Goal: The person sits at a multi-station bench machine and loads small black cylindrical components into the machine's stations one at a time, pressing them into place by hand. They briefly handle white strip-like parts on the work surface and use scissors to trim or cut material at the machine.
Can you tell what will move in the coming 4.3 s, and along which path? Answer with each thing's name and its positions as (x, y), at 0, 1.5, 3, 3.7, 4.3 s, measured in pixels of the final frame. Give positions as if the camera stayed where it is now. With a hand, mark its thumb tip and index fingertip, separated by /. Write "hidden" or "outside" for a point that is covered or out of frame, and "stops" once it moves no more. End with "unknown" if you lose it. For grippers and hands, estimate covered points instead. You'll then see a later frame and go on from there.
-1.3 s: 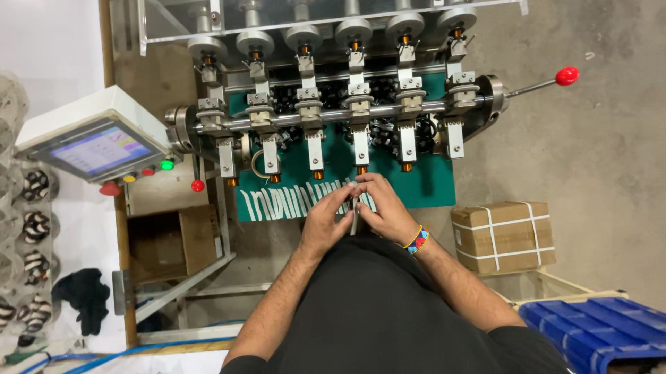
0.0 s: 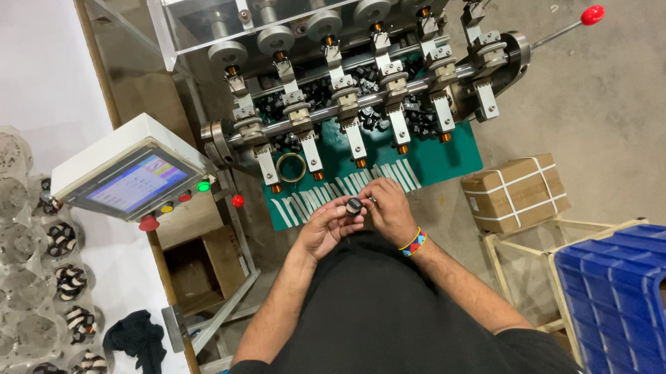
small black copper-wound coil: (354, 206) (454, 149) (446, 144) stops
small black copper-wound coil: (445, 136) (445, 136) (382, 175) (386, 162) (384, 177)
left hand: (340, 208)/(355, 200) (461, 106)/(444, 99) (385, 187)/(381, 167) (386, 172)/(381, 155) (388, 185)/(375, 172)
right hand: (362, 198)/(363, 195) (457, 145)/(455, 140) (392, 166)/(387, 191) (399, 182)/(402, 191) (413, 151)/(408, 139)

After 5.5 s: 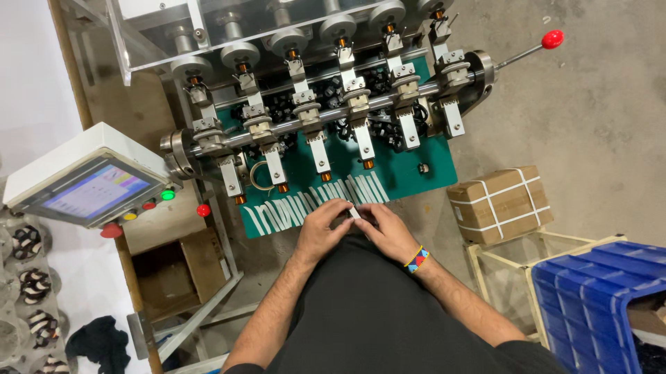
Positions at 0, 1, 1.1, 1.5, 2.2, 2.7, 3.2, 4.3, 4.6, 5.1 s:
small black copper-wound coil: (351, 212) (330, 204) (336, 202) (361, 193) (372, 213) (350, 220) (344, 220) (428, 164) (425, 168) (425, 168)
small black copper-wound coil: (368, 163) (368, 163) (368, 163) (368, 163) (368, 163) (368, 163) (368, 163) (368, 163) (368, 163) (359, 207)
white tape strip: (355, 213) (337, 208) (340, 205) (349, 198) (366, 214) hidden hidden hidden hidden hidden
left hand: (349, 220)/(348, 204) (330, 210)/(327, 191) (337, 209)/(336, 192) (349, 198)/(354, 187) (368, 217)/(371, 204) (350, 234)/(349, 194) (348, 230)/(346, 218) (354, 171)/(348, 169) (358, 169)/(362, 174) (349, 225)/(351, 203)
right hand: (360, 222)/(359, 214) (351, 208)/(351, 207) (351, 208)/(353, 209) (378, 194)/(380, 192) (380, 198)/(374, 186) (358, 217)/(360, 213) (351, 219)/(349, 214) (425, 167)/(425, 151) (389, 177)/(381, 164) (363, 197)/(368, 218)

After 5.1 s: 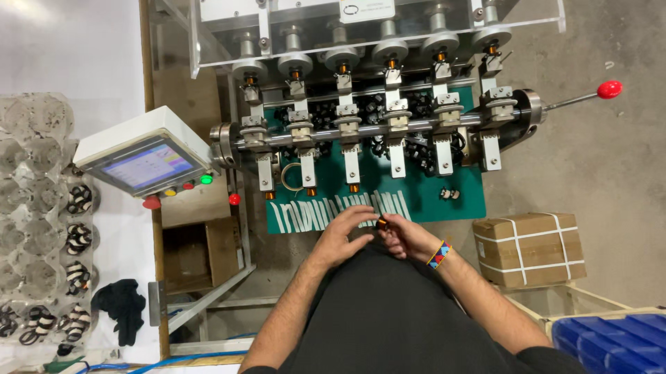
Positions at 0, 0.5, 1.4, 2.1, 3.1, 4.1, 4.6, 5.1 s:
small black copper-wound coil: (382, 222) (350, 206) (373, 208) (372, 212) (366, 225) (398, 219) (432, 205) (421, 200)
white tape strip: (404, 205) (404, 205) (404, 205) (382, 220) (362, 228) hidden hidden hidden
left hand: (369, 238)/(375, 217) (349, 214)/(349, 197) (374, 218)/(366, 201) (375, 222)/(363, 197) (354, 226)/(364, 220) (399, 222)/(397, 212) (359, 171)/(354, 164) (339, 197)/(342, 200)
right hand: (387, 214)/(388, 235) (368, 237)/(361, 244) (396, 214)/(399, 200) (394, 226)/(394, 222) (378, 228)/(376, 224) (412, 230)/(406, 213) (428, 207)/(430, 200) (378, 213)/(376, 201)

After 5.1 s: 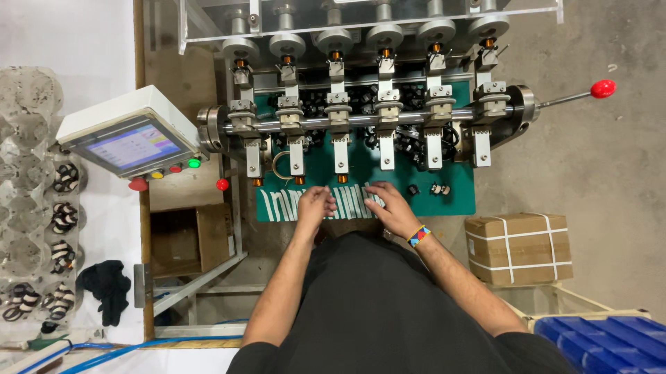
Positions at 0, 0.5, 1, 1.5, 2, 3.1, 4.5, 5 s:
small black copper-wound coil: (342, 179) (340, 212) (344, 193) (373, 195) (350, 202) (343, 213) (374, 218) (400, 217)
white tape strip: (389, 200) (389, 200) (389, 200) (389, 200) (389, 200) (348, 221) hidden hidden
left hand: (330, 184)/(332, 187) (328, 226)/(330, 209) (343, 199)/(345, 183) (371, 205)/(370, 187) (351, 211)/(345, 196) (338, 224)/(343, 206) (376, 228)/(376, 199) (373, 206)/(362, 197)
right hand: (367, 203)/(366, 190) (349, 204)/(348, 224) (359, 222)/(355, 232) (374, 222)/(374, 225) (398, 201)/(399, 188) (346, 221)/(354, 200) (383, 211)/(384, 207) (400, 221)/(400, 210)

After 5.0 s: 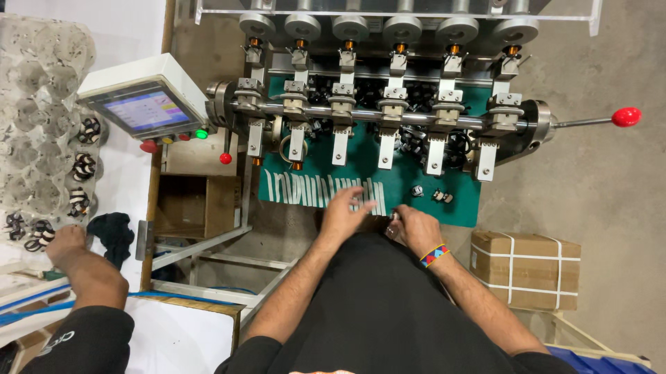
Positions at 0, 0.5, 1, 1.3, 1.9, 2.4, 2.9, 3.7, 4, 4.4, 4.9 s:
small black copper-wound coil: (396, 216) (413, 197) (422, 204) stops
small black copper-wound coil: (297, 165) (297, 165) (299, 176) (301, 183) (315, 181) (352, 195) (326, 203) (323, 204) (329, 206) (357, 210) (345, 208)
white tape strip: (382, 198) (382, 198) (382, 198) (382, 198) (382, 198) (382, 198) (382, 198) (335, 219) (348, 210) (358, 211) (352, 207)
left hand: (370, 201)/(360, 190) (298, 154)/(295, 150) (308, 182)/(314, 180) (283, 186)/(280, 170) (326, 189)/(323, 170) (355, 206)/(355, 188) (330, 211)/(327, 194) (327, 218)/(331, 193) (337, 211)/(336, 194) (349, 211)/(360, 203) (346, 220)/(348, 194)
right hand: (395, 220)/(397, 209) (401, 197)/(410, 191) (307, 160)/(299, 167) (314, 173)/(313, 187) (352, 200)/(346, 209) (358, 219)/(363, 223) (375, 201)/(380, 186) (334, 208)/(338, 195) (348, 225)/(350, 221) (369, 209)/(366, 204) (358, 206)/(358, 196)

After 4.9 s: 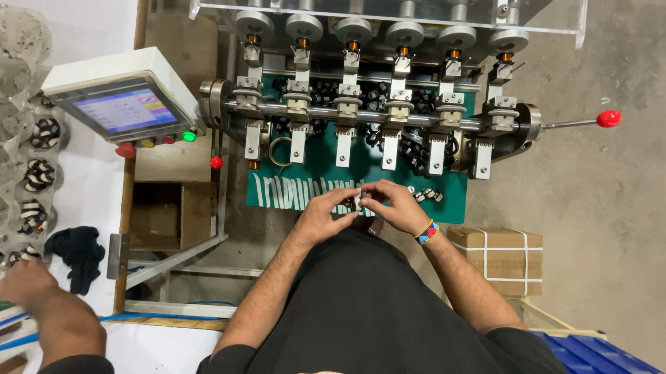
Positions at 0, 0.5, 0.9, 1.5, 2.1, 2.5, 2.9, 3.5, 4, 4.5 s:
small black copper-wound coil: (356, 203) (343, 208) (356, 211) (395, 195) (407, 195) stops
small black copper-wound coil: (254, 164) (254, 164) (254, 164) (254, 164) (252, 165) (285, 203) (309, 202) (318, 196) (336, 192) (256, 191)
left hand: (355, 215)/(356, 189) (344, 218)/(346, 199) (344, 208)/(342, 209) (236, 154)/(233, 150) (277, 182)/(280, 184) (271, 209)/(272, 189) (313, 213)/(320, 189) (320, 194)/(322, 177) (338, 191)/(332, 175) (262, 201)/(253, 186)
right hand: (365, 200)/(363, 190) (349, 204)/(347, 199) (357, 217)/(356, 206) (382, 196)/(389, 187) (260, 161)/(255, 166) (297, 192)/(299, 211) (326, 185)/(329, 207) (341, 187)/(340, 189) (338, 210)/(338, 215) (364, 202)/(372, 185)

